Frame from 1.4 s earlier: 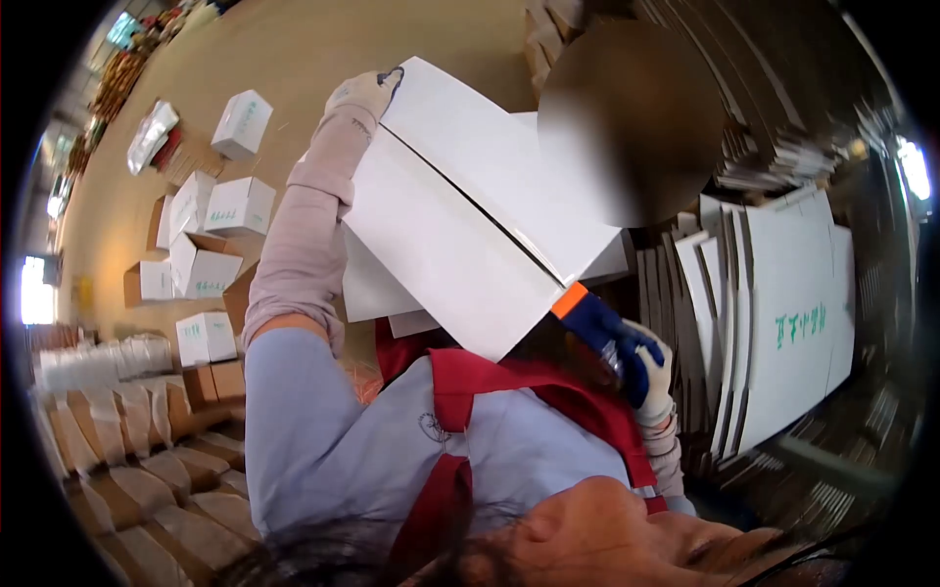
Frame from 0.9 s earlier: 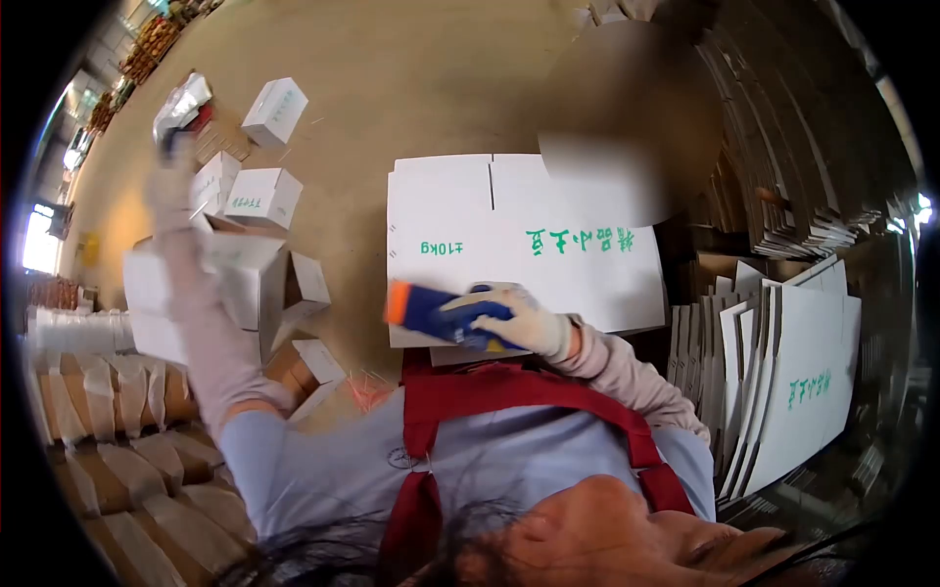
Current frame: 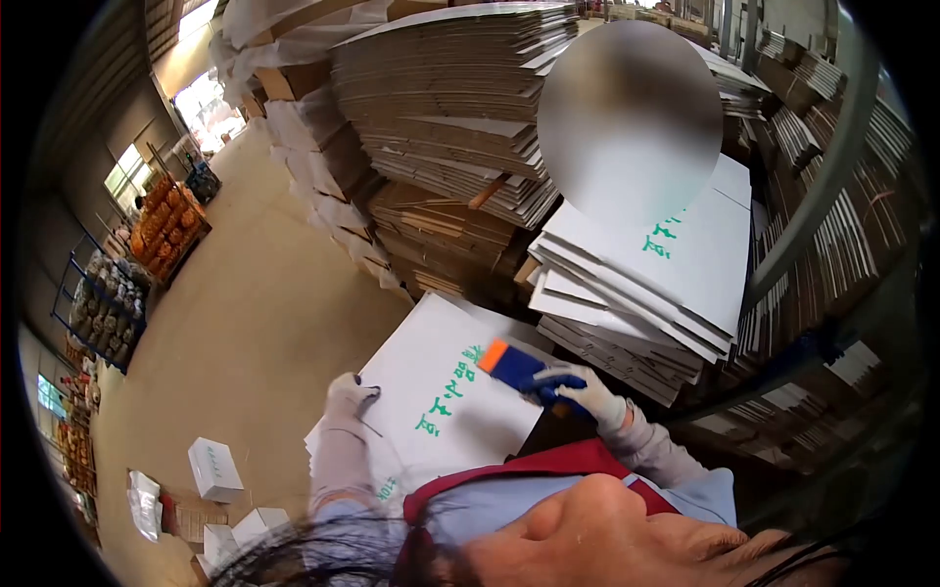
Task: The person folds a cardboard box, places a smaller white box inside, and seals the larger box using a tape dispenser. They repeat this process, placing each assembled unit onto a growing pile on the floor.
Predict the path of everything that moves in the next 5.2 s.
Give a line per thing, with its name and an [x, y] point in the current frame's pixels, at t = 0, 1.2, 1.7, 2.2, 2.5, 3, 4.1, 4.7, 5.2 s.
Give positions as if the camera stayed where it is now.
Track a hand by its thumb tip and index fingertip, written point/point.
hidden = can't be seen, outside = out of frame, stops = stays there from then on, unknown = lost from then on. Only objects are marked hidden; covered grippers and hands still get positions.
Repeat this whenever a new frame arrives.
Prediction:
blue and orange tape dispenser: [524, 371] hidden [445, 278] [439, 275] [433, 343] [345, 383] [336, 399] [580, 412] [424, 479]
white cardboard box with green print: [438, 399] [440, 389] [488, 391] [457, 400] [416, 417] [387, 435] [378, 431] [420, 403] [319, 510]
left hand: [371, 390]/[354, 380] [331, 478]/[313, 444] [495, 417]/[478, 422] [310, 374]/[279, 360] [300, 404]/[282, 383] [312, 340]/[304, 351] [303, 386]/[301, 393] [314, 343]/[308, 353] [196, 477]/[196, 485]
right hand: [554, 396]/[536, 382] [418, 280]/[427, 273] [454, 319]/[457, 307] [439, 319]/[442, 306] [444, 398]/[441, 392] [401, 394]/[382, 385] [353, 390]/[344, 384] [631, 417]/[615, 412] [441, 461]/[427, 471]

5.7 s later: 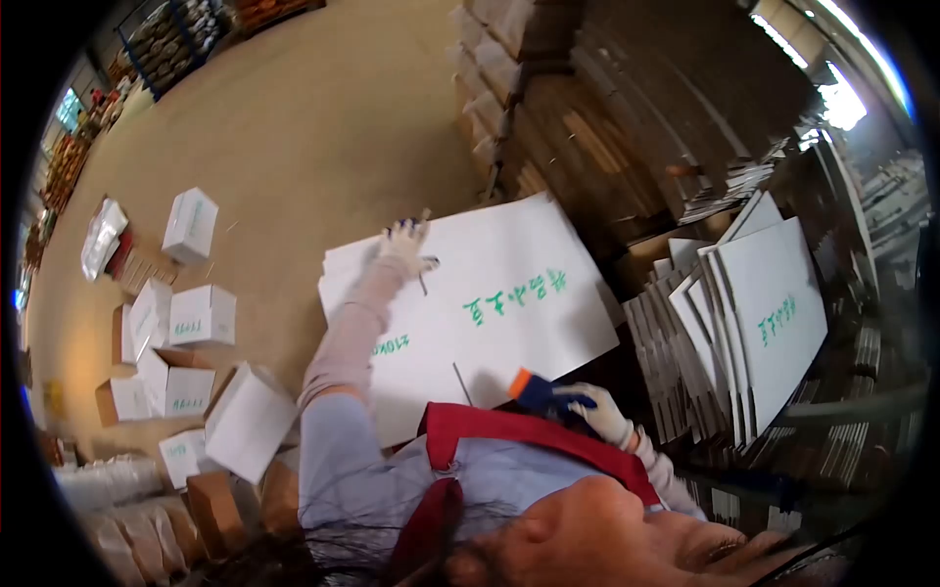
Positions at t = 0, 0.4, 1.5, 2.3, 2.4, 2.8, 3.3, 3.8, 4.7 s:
blue and orange tape dispenser: [540, 396] [569, 400] [619, 186] [628, 212] [624, 207] [575, 262] [493, 288] [505, 283] [520, 269]
white cardboard box with green print: [470, 308] [483, 303] [524, 298] [524, 310] [522, 299] [486, 327] [490, 307] [472, 327] [472, 327]
left hand: [436, 266]/[423, 216] [454, 263]/[446, 237] [412, 382]/[407, 324] [508, 256]/[499, 218] [421, 190]/[390, 169] [377, 231]/[350, 205] [423, 172]/[402, 174] [444, 229]/[449, 242] [479, 288]/[484, 270]
right hand: [566, 407]/[556, 394] [599, 425]/[589, 411] [618, 222]/[621, 213] [621, 253]/[622, 230] [618, 252]/[616, 227] [562, 327]/[551, 309] [545, 303]/[521, 291] [559, 320]/[535, 305] [577, 290]/[555, 270]

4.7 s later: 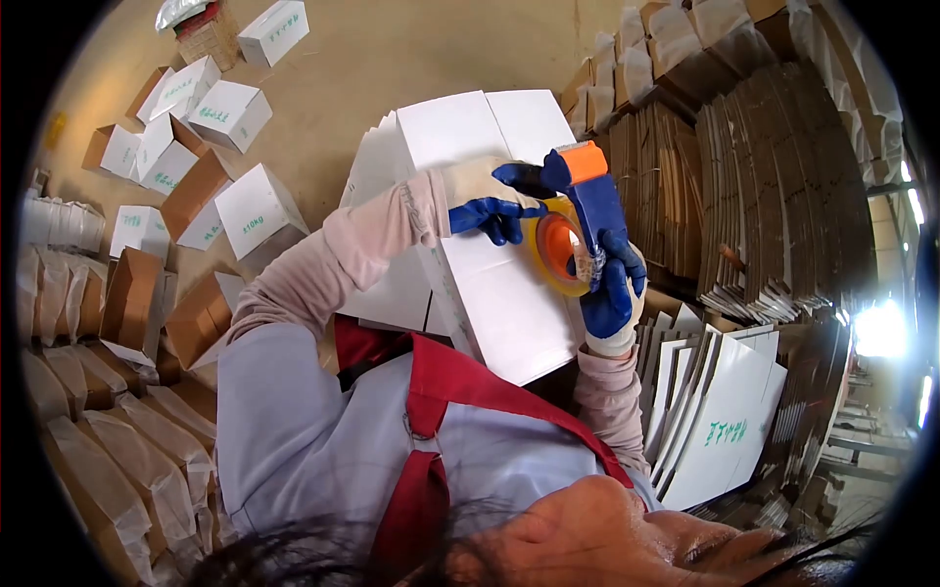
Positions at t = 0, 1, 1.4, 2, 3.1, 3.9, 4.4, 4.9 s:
blue and orange tape dispenser: [582, 217] [576, 215] [577, 220] [575, 223] [615, 357] [350, 272] [504, 361] [732, 371]
white cardboard box with green print: [496, 249] [496, 249] [496, 249] [496, 249] [535, 251] [206, 174] [141, 198] [141, 198]
white cardboard box with green print: [389, 286] [389, 286] [389, 286] [389, 286] [389, 286] [389, 286] [490, 236] [589, 292]
left hand: [542, 205]/[548, 198] [533, 189]/[540, 176] [490, 70]/[498, 46] [562, 139]/[540, 174] [533, 108]/[507, 91] [146, 29]/[129, 31] [501, 200]/[516, 168] [555, 228]/[558, 192]
right hand: [617, 269]/[611, 239] [611, 265]/[603, 239] [614, 271]/[605, 245] [608, 285]/[602, 258] [650, 415]/[634, 390] [418, 267]/[385, 262] [513, 394]/[509, 378] [726, 420]/[728, 397]

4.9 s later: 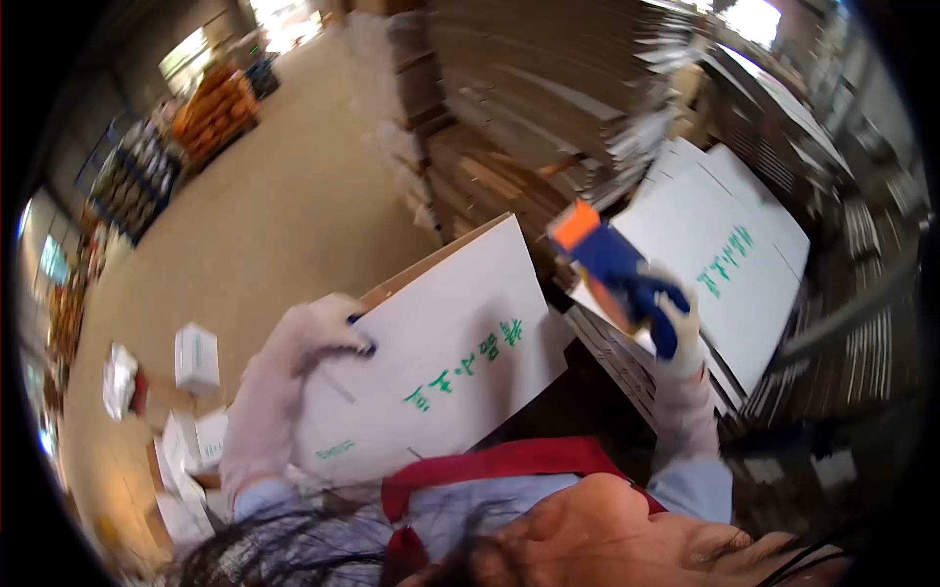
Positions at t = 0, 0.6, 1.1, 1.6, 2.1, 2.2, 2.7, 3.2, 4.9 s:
blue and orange tape dispenser: [602, 261] [536, 257] [486, 255] [492, 244] [458, 289] [446, 311] [388, 316] [392, 343] [398, 442]
white cardboard box with green print: [433, 360] [435, 373] [448, 370] [427, 360] [407, 375] [412, 370] [414, 366] [370, 378] [283, 449]
left hand: [370, 354]/[360, 328] [473, 420]/[471, 384] [413, 389]/[416, 362] [444, 403]/[419, 395] [367, 370]/[362, 346] [333, 333]/[324, 309] [348, 257]/[336, 260] [347, 313]/[357, 340] [175, 418]/[171, 429]
right hand: [650, 294]/[631, 276] [343, 330]/[357, 309] [483, 308]/[484, 291] [483, 295]/[482, 282] [457, 345]/[460, 337] [446, 364]/[444, 356] [441, 354]/[424, 339] [427, 360]/[418, 353] [404, 428]/[397, 429]

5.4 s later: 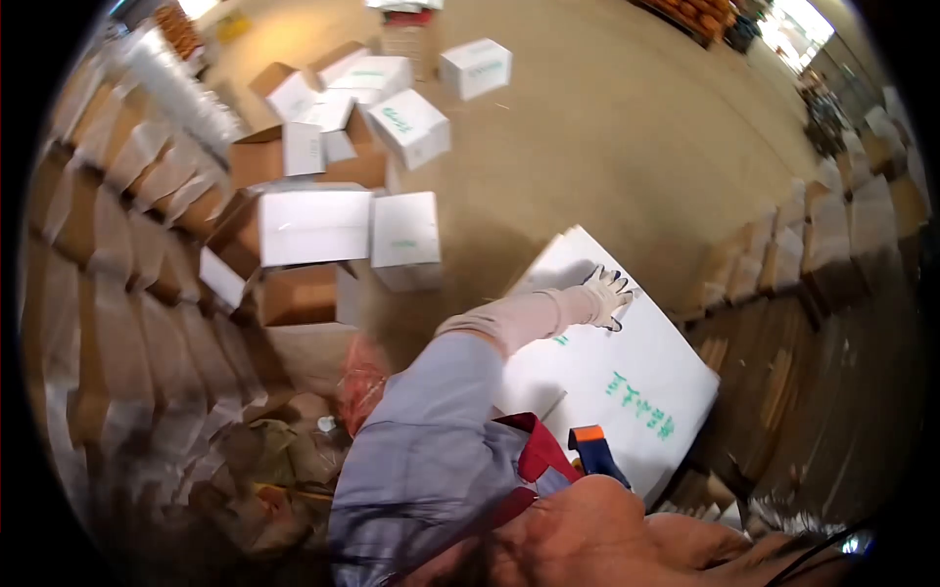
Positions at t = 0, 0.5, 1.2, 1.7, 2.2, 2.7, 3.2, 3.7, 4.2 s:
blue and orange tape dispenser: [595, 455] [659, 491] [775, 421] [764, 426] [754, 431] [758, 428] [715, 430] [677, 402] [677, 408]
white cardboard box with green print: [609, 367] [623, 371] [641, 468] [665, 425] [663, 413] [655, 437] [632, 421] [623, 396] [625, 402]
left hand: [612, 324]/[624, 290] [604, 333]/[616, 311] [644, 383]/[653, 380] [626, 480]/[649, 438] [636, 535]/[638, 509] [696, 338]/[695, 298] [700, 264]/[698, 222] [690, 265]/[671, 249] [682, 344]/[670, 366]
right hand: [602, 478]/[600, 468] [655, 493]/[652, 477] [790, 428]/[791, 408] [764, 372]/[777, 358] [733, 456]/[749, 439] [730, 453]/[749, 437] [670, 453]/[683, 433] [676, 450]/[675, 424] [680, 465]/[676, 436]

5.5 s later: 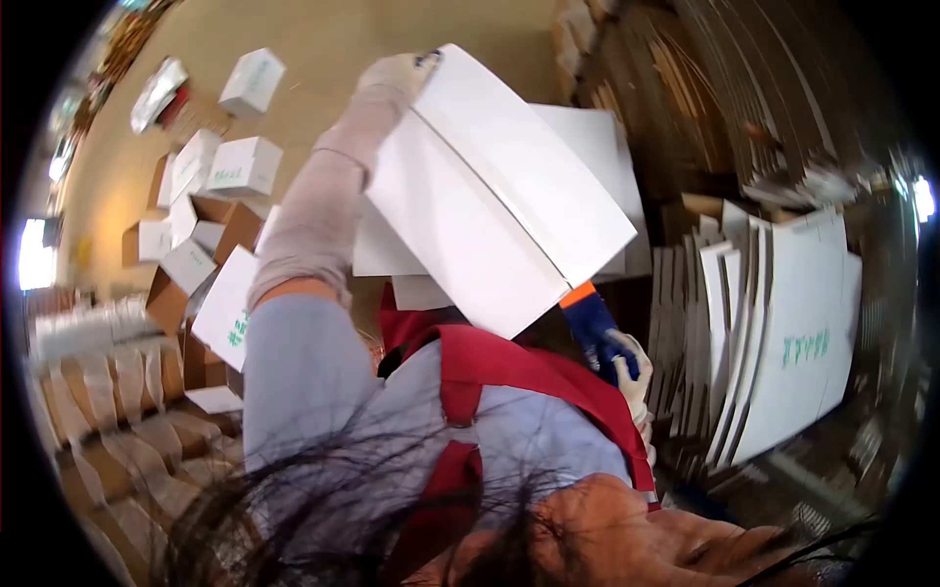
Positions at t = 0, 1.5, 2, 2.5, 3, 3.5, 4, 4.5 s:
blue and orange tape dispenser: [590, 323] [592, 323] [811, 223] [731, 181] [650, 151] [652, 149] [604, 171] [556, 147]
white cardboard box with green print: [499, 191] [210, 216] stops
white cardboard box with green print: [566, 161] [482, 197] [531, 270] [481, 241] [534, 220] [547, 246] [483, 242] [480, 210]
left hand: [439, 58]/[418, 65] [486, 178]/[484, 138] [483, 213]/[498, 183] [502, 251]/[506, 223] [561, 314]/[558, 251] [533, 238]/[507, 207] [436, 162]/[435, 139] [489, 62]/[466, 58]
right hand: [619, 360]/[621, 344] [603, 350]/[604, 331] [828, 292]/[821, 254] [479, 103]/[512, 88] [635, 191]/[645, 170] [625, 188]/[634, 168] [553, 236]/[562, 209] [592, 230]/[578, 193]

